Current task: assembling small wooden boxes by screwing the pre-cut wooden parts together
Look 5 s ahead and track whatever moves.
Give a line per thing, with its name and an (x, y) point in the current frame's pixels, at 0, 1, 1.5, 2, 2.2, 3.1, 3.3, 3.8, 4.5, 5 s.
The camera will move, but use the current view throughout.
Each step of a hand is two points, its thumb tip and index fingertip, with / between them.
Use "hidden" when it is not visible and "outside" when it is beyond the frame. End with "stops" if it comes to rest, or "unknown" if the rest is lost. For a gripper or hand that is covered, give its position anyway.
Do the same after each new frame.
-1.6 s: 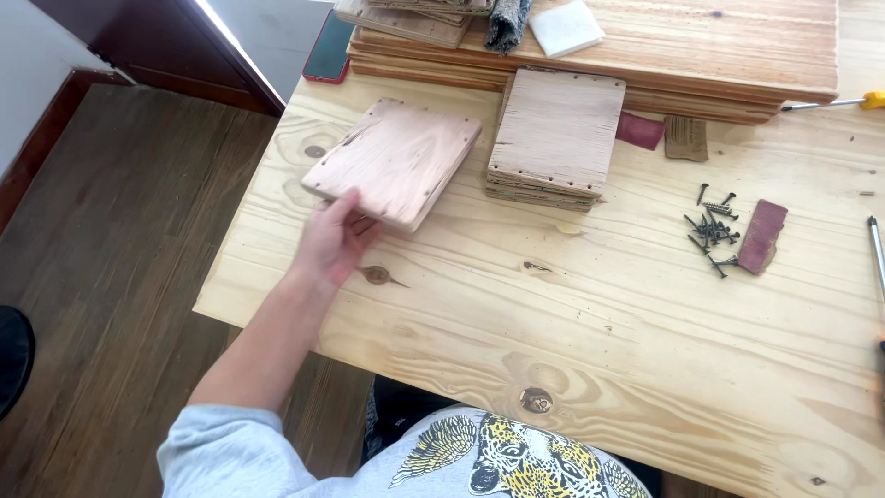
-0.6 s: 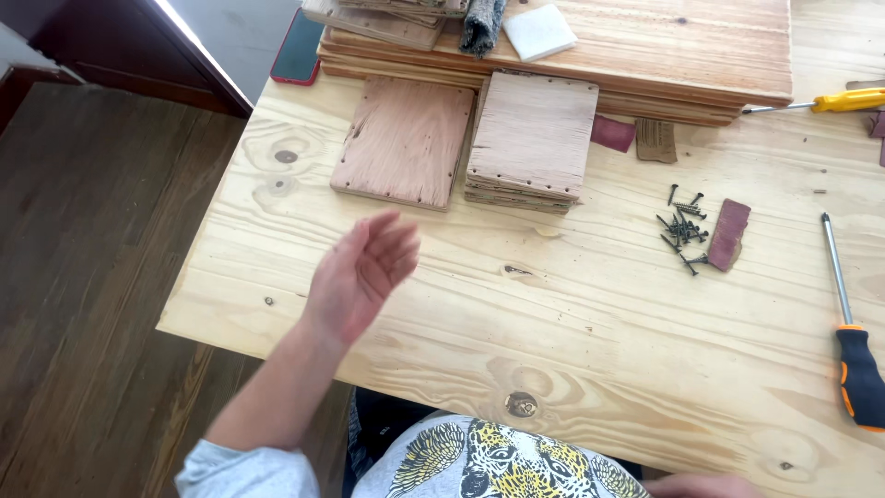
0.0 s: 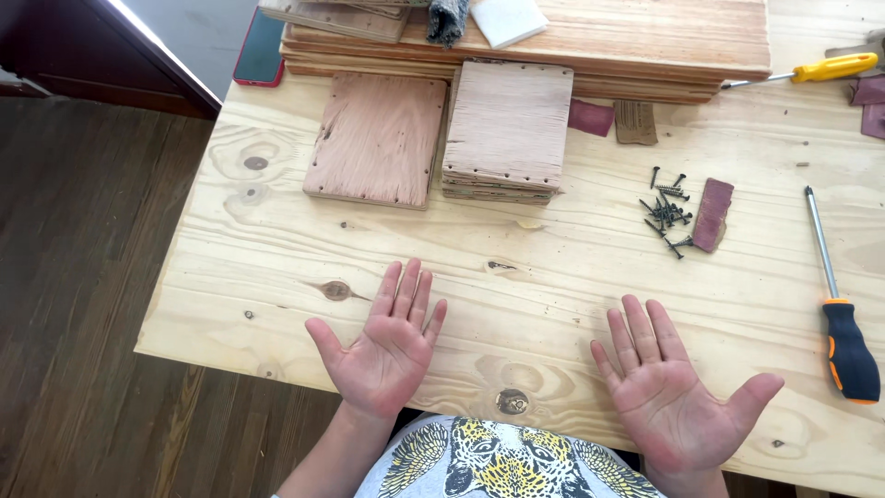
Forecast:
drilled plywood panel with green edge: (507, 122) (507, 122) (507, 122) (507, 122) (507, 122) (578, 334) (600, 354) (648, 299) (669, 325) (640, 339)
plain plywood panel: hidden hidden hidden hidden hidden (519, 129) (519, 129) (511, 126) (487, 247) (513, 280)
left hand: (308, 318)/(398, 260) (314, 335)/(391, 259) (504, 392)/(478, 279) (487, 321)/(476, 250) (495, 241)/(485, 193) (483, 307)/(508, 293) (489, 323)/(525, 289) (504, 165)/(446, 105) (426, 250)/(431, 219) (455, 275)/(467, 249)
right hand: (778, 381)/(649, 300) (760, 438)/(668, 313) (591, 421)/(604, 297) (781, 332)/(652, 285) (785, 322)/(667, 280) (626, 379)/(723, 312) (625, 383)/(639, 358) (680, 346)/(705, 325) (682, 381)/(733, 384) (652, 394)/(686, 380)

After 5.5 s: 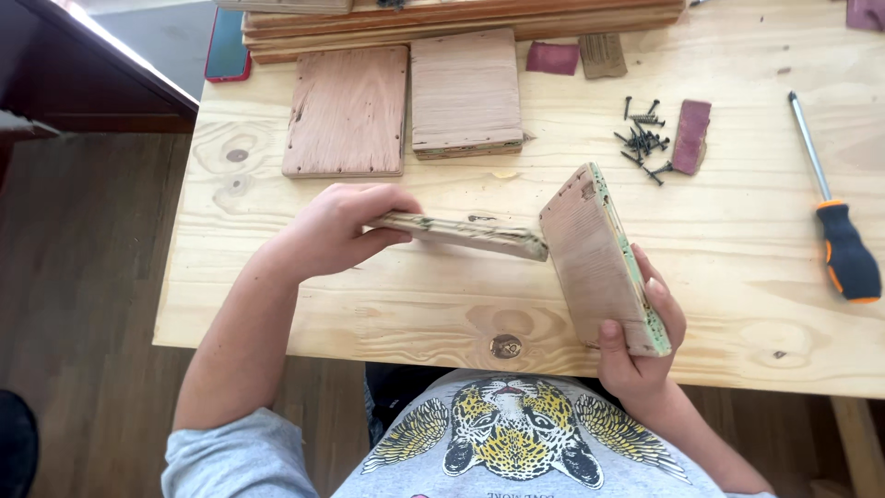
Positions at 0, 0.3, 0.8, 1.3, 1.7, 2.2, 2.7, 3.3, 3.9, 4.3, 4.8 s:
drilled plywood panel with green edge: (603, 260) (603, 260) (595, 266) (571, 273) (558, 268) (543, 263) (553, 267) stops
plain plywood panel: (459, 235) (449, 250) (466, 201) (454, 194) (452, 195) (448, 191) (450, 190) (451, 190) (455, 191) (452, 194) (450, 186)
left hand: (409, 236)/(419, 217) (391, 246)/(395, 232) (413, 211)/(420, 187) (510, 200)/(504, 172) (514, 192)/(497, 175) (505, 184)/(562, 143) (502, 178)/(569, 158) (506, 183)/(568, 155) (520, 174)/(567, 157) (517, 177)/(563, 157) (515, 169)/(563, 134)
right hand: (615, 320)/(659, 287) (612, 324)/(653, 290) (595, 329)/(632, 295) (563, 339)/(590, 301) (548, 332)/(572, 295) (535, 326)/(565, 292) (769, 461)/(703, 427) (662, 369)/(654, 338) (687, 359)/(630, 320) (564, 287)/(565, 182) (569, 285)/(565, 188)

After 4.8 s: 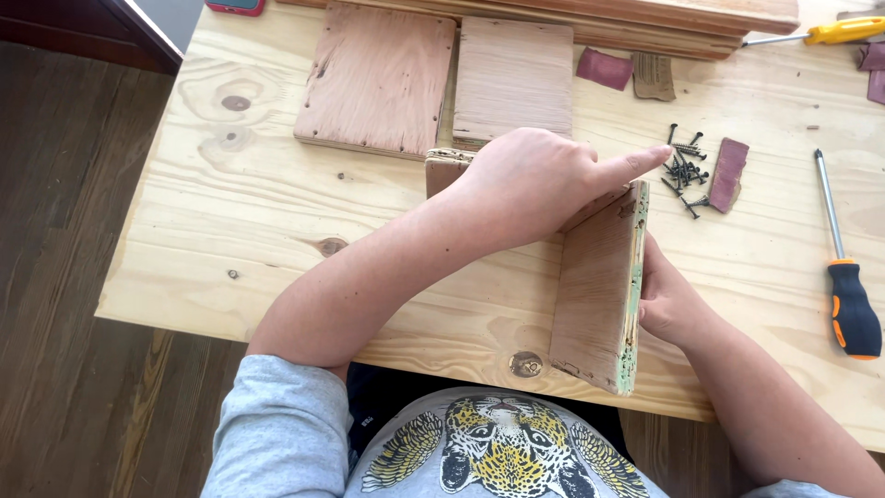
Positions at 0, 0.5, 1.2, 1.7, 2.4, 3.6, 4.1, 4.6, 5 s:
plain plywood panel: (520, 191) (518, 200) (519, 193) (525, 188) (519, 190) (519, 192) (519, 190) (522, 189) (538, 182)
left hand: (593, 184)/(662, 157) (588, 185)/(638, 160) (571, 186)/(648, 154) (581, 188)/(674, 164) (588, 200)/(658, 180) (596, 200)/(656, 180) (586, 203)/(663, 180) (584, 208)/(662, 182) (594, 211)/(663, 182)
right hand: (608, 313)/(607, 210) (621, 319)/(608, 211) (642, 294)/(604, 220) (651, 286)/(598, 218) (671, 288)/(624, 209) (624, 408)/(614, 411) (701, 222)/(714, 209) (700, 220)/(708, 215) (688, 203)/(686, 206)

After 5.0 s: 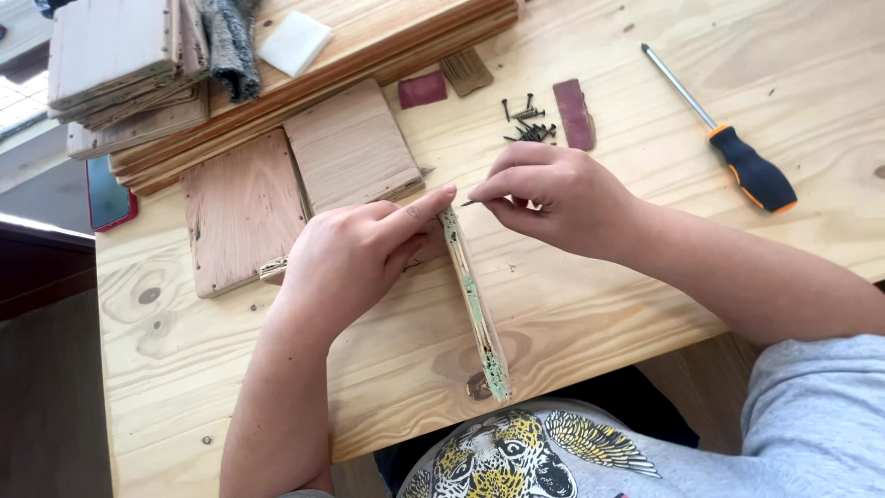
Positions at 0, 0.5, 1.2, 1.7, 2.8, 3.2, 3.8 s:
black and orange screwdriver: (718, 131) (718, 131) (723, 131) (786, 43) (629, 158) (628, 161) (650, 165)
black screw: (470, 202) (459, 207) (458, 210) (458, 210) (460, 210) (458, 213) (458, 223)
right hand: (488, 195)/(483, 202) (472, 202)/(463, 201) (732, 198)/(774, 162) (806, 92)/(826, 70) (711, 83)/(706, 112) (721, 85)/(712, 105) (757, 101)/(741, 112)

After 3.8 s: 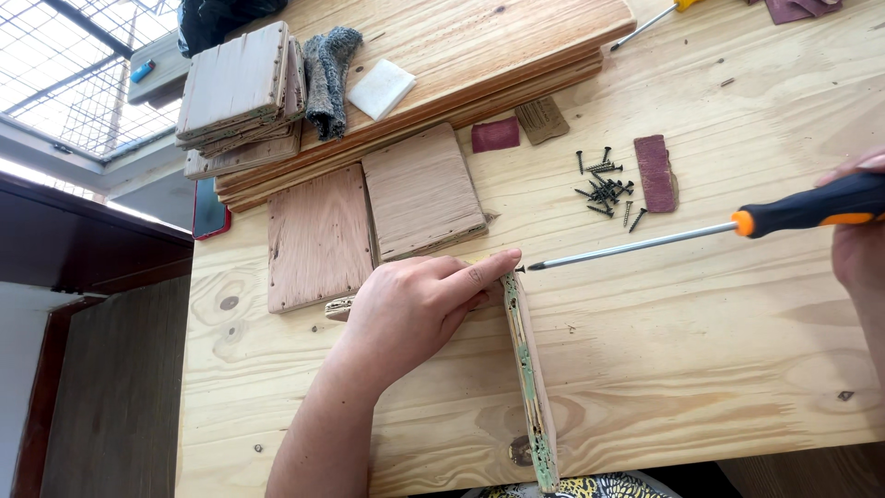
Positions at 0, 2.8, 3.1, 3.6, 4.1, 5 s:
black and orange screwdriver: (743, 223) (750, 234) (745, 232) (721, 216) (716, 224) (672, 261)
right hand: outside/(865, 176) (856, 204)/(852, 192) (873, 191)/(850, 187) (849, 165)/(818, 131) (858, 168)/(811, 157) (749, 252)/(739, 235)

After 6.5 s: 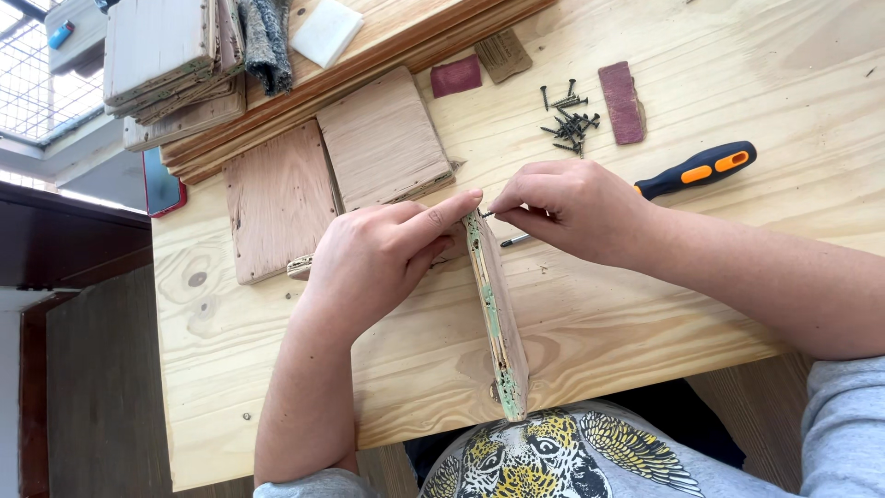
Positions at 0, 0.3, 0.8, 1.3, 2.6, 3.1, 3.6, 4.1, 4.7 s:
black and orange screwdriver: (637, 191) (637, 191) (637, 191) (637, 191) (754, 39) (715, 141) (689, 153) (680, 167) (689, 157)
right hand: (502, 215)/(498, 214) (501, 205)/(488, 184) (503, 214)/(489, 189) (509, 207)/(506, 162) (867, 52)/(851, 31) (835, 74)/(812, 76) (802, 74)/(778, 102) (782, 85)/(761, 108) (796, 84)/(773, 108)

